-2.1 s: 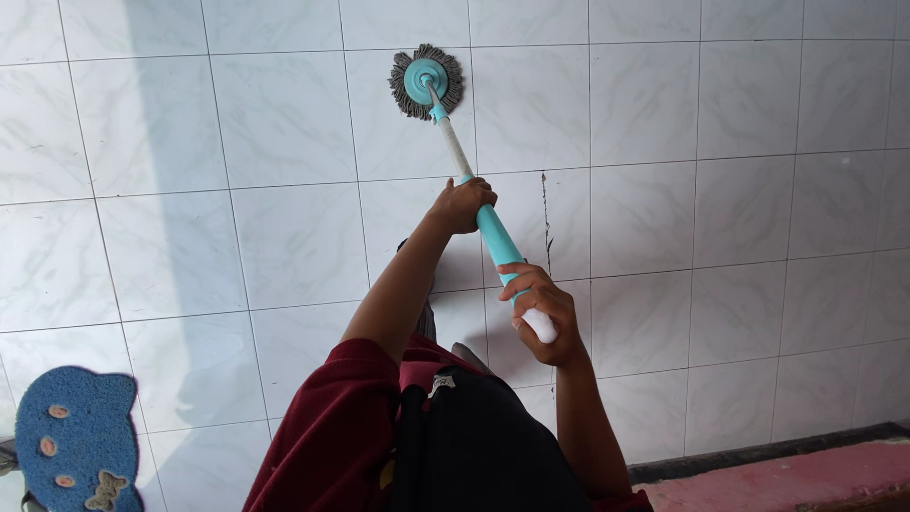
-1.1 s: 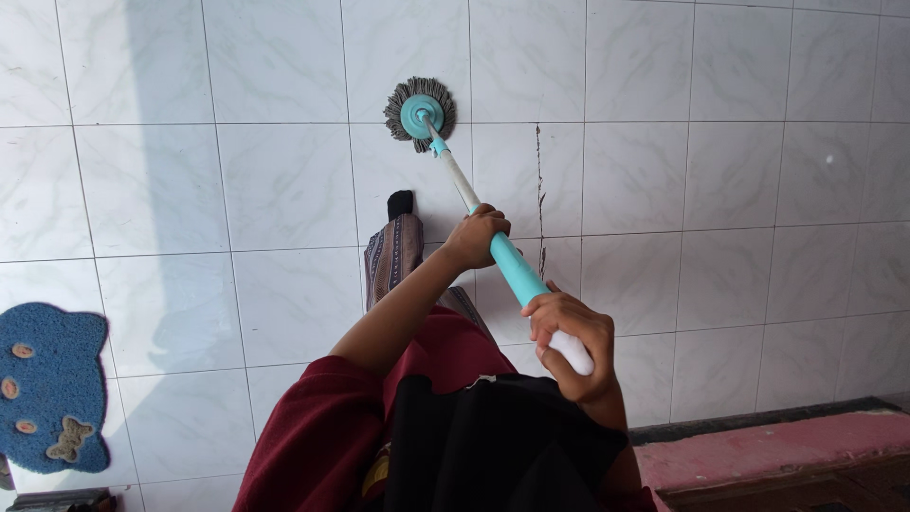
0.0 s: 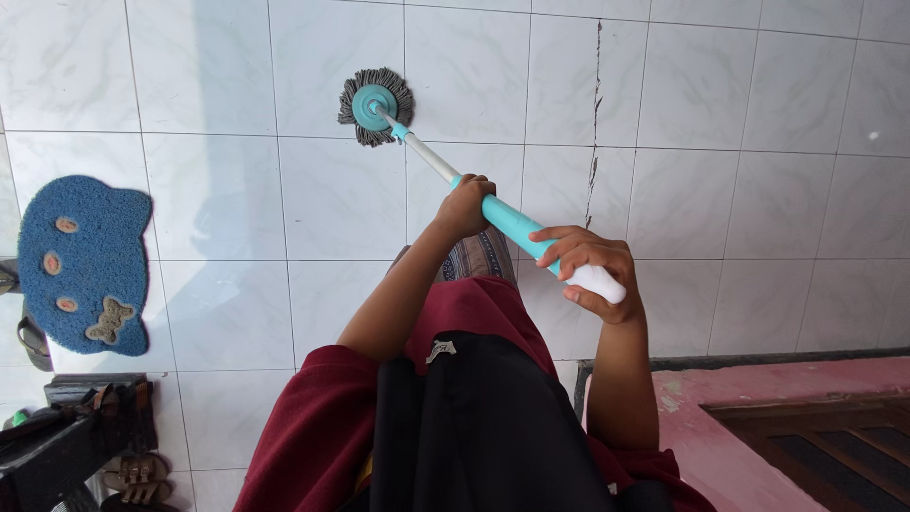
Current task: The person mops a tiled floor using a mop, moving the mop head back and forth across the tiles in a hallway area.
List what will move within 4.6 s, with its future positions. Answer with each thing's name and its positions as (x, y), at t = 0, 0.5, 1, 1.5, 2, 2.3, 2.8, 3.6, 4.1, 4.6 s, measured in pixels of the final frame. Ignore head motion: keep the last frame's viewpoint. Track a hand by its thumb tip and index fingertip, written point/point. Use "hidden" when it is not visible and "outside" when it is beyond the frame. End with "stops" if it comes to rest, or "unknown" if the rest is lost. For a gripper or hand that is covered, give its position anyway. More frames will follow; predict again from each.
teal and white spin mop: (446, 172) (404, 217) (597, 342) (618, 361) (531, 415) (427, 431) (420, 458) (607, 510) outside outside
left hand: (487, 220)/(493, 204) (433, 255)/(437, 243) (596, 389)/(605, 379) (605, 396)/(599, 375) (552, 427)/(556, 412) (466, 424)/(466, 409) (446, 445)/(453, 430) (594, 507)/(596, 499) outside (418, 505)/(420, 497)
right hand: (567, 291)/(571, 277) (483, 358)/(484, 354) outside outside outside outside outside outside outside outside

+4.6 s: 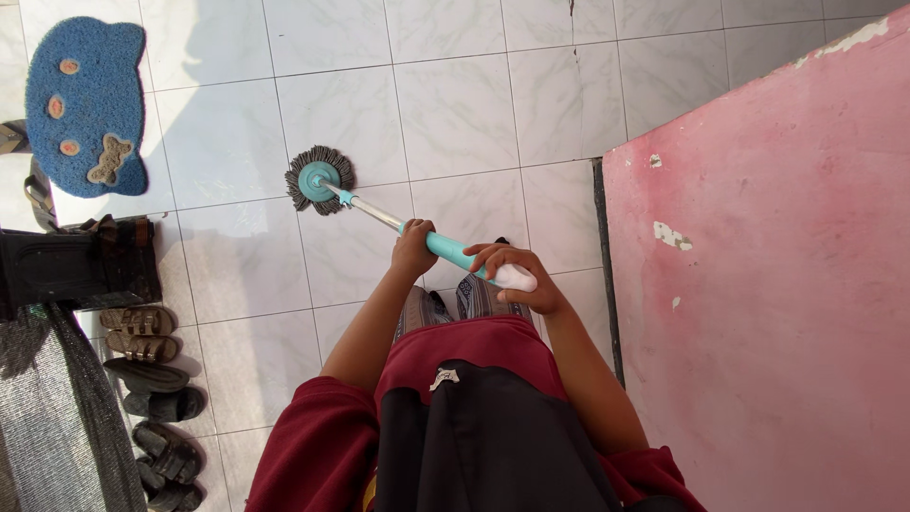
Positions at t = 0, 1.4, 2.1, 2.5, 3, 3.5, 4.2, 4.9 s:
teal and white spin mop: (391, 220) (627, 314) (435, 365) (379, 411) (531, 436) (599, 274) (650, 277) (562, 301)
left hand: (433, 248)/(433, 237) (632, 355)/(642, 338) (484, 357)/(480, 344) (423, 396)/(419, 383) (579, 441)/(571, 430) (603, 320)/(606, 307) (649, 328)/(665, 318) (592, 327)/(595, 318)
right hand: (494, 299)/(490, 282) (713, 484)/(714, 478) (578, 463)/(570, 455) outside outside (643, 435)/(646, 437) (764, 441)/(756, 439) (746, 443)/(731, 437)

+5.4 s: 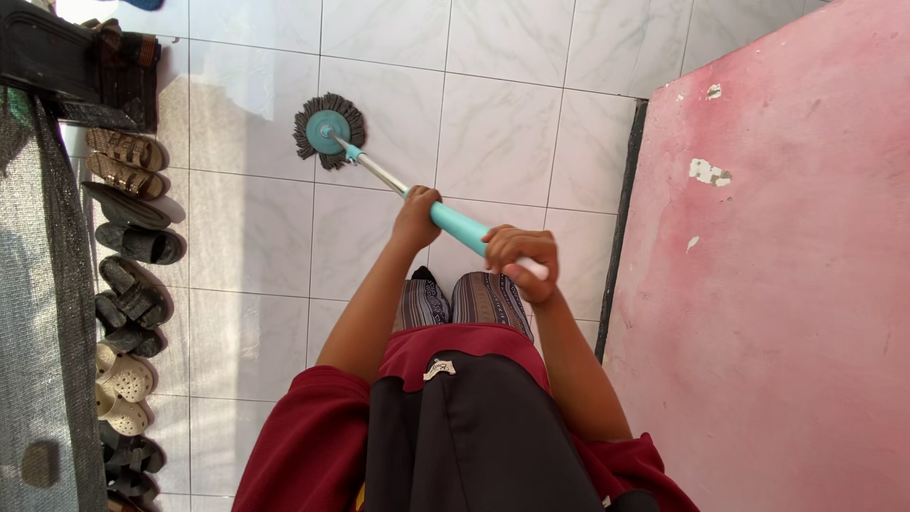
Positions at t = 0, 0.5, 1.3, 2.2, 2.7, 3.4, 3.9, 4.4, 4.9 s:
teal and white spin mop: (398, 185) (409, 207) (582, 85) (553, 29) outside outside outside outside outside
left hand: (437, 216)/(440, 203) (464, 241)/(458, 229) (596, 169)/(600, 157) (588, 109)/(576, 100) (523, 30)/(514, 17) (643, 37)/(651, 22) outside outside outside
right hand: (507, 267)/(503, 273) (513, 317)/(511, 319) (622, 192)/(627, 193) (676, 128)/(686, 116) outside outside outside outside outside

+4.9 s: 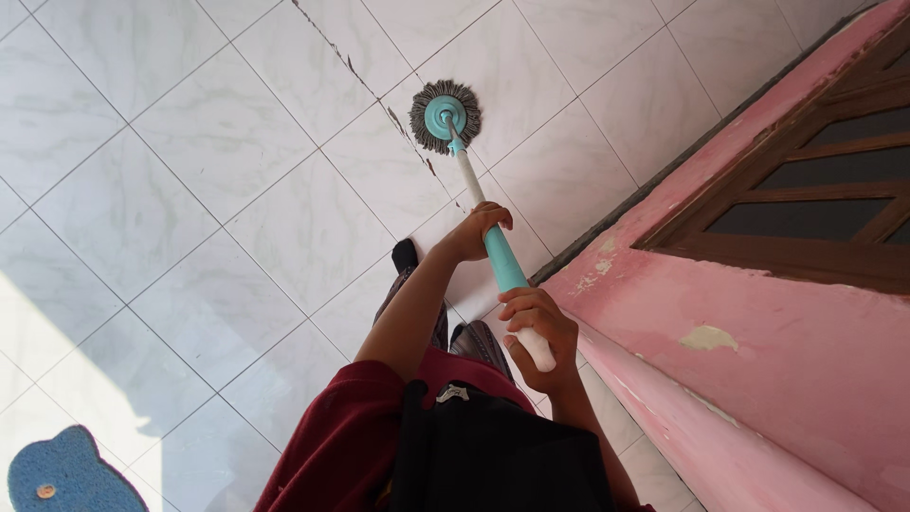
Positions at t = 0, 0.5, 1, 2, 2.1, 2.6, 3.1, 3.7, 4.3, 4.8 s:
teal and white spin mop: (476, 192) (451, 164) (499, 306) (566, 170) (566, 167) (562, 204) (540, 315) (570, 277) (628, 193) (652, 198)
left hand: (499, 244)/(507, 228) (468, 220)/(467, 203) (505, 350)/(516, 340) (527, 223)/(535, 216) (525, 218)/(533, 212) (512, 245)/(528, 241) (512, 355)/(519, 346) (521, 314)/(538, 311) (555, 238)/(569, 230) (581, 255)/(598, 251)
right hand: (508, 332)/(516, 327) (441, 297)/(447, 297) (507, 465)/(513, 469) (502, 274)/(517, 271) (503, 271)/(518, 266) (513, 317)/(522, 315) (493, 454)/(500, 453) (508, 392)/(521, 388) (558, 255)/(576, 248) (607, 280)/(628, 277)

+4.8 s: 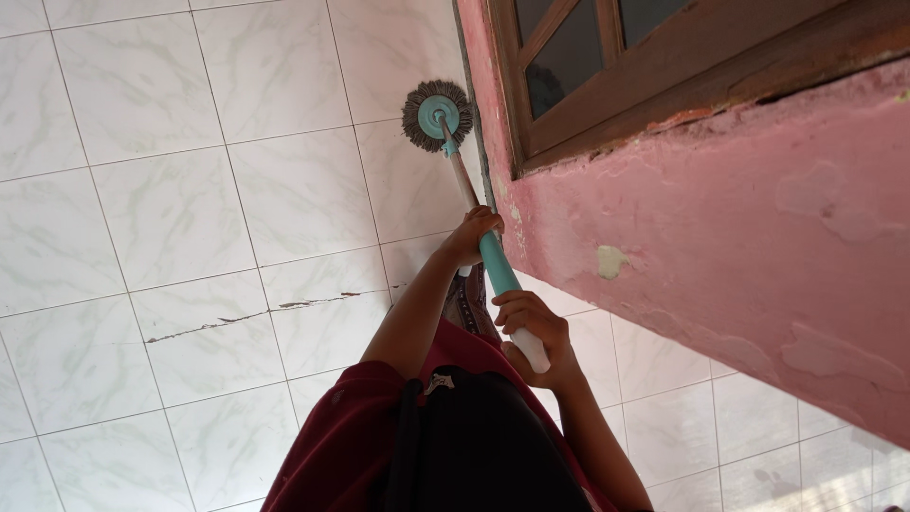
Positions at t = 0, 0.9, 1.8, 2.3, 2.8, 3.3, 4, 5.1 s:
teal and white spin mop: (469, 196) (423, 60) (305, 250) (391, 200) (390, 90) (347, 127) (223, 310) (51, 248)
left hand: (493, 250)/(497, 236) (473, 134)/(457, 114) (392, 247)/(370, 245) (455, 230)/(449, 218) (440, 156)/(428, 137) (427, 145)/(417, 132) (324, 277)/(293, 265) (197, 214)/(176, 210)
right hand: (505, 346)/(511, 333) (470, 168)/(468, 154) (400, 347)/(388, 341) (410, 325)/(403, 314) (415, 215)/(411, 194) (474, 137)/(468, 118) (323, 361)/(302, 363) (71, 275)/(104, 256)

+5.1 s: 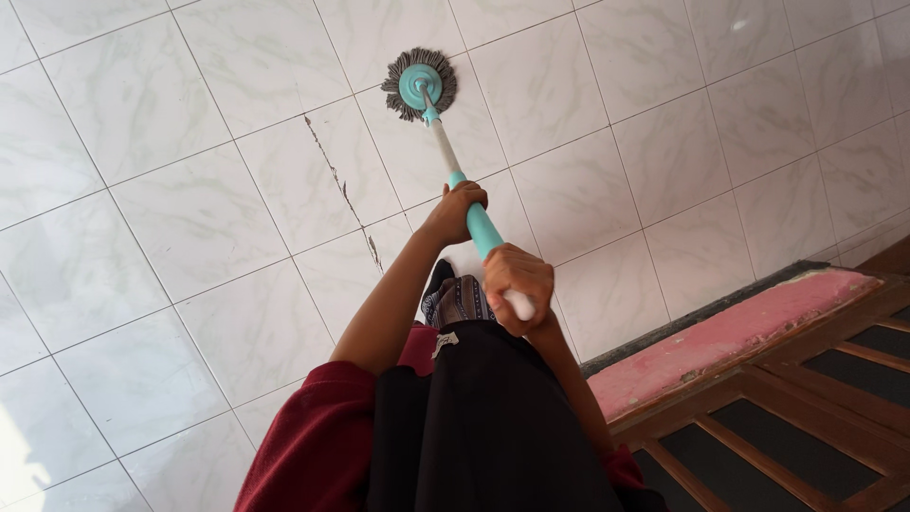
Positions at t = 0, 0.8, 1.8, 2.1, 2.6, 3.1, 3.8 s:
teal and white spin mop: (452, 165) (346, 100) outside outside outside outside outside
left hand: (478, 226)/(480, 211) (394, 176)/(397, 163) (361, 37)/(345, 32) outside outside outside outside
right hand: (488, 292)/(498, 295) (376, 226)/(385, 228) outside outside outside outside outside

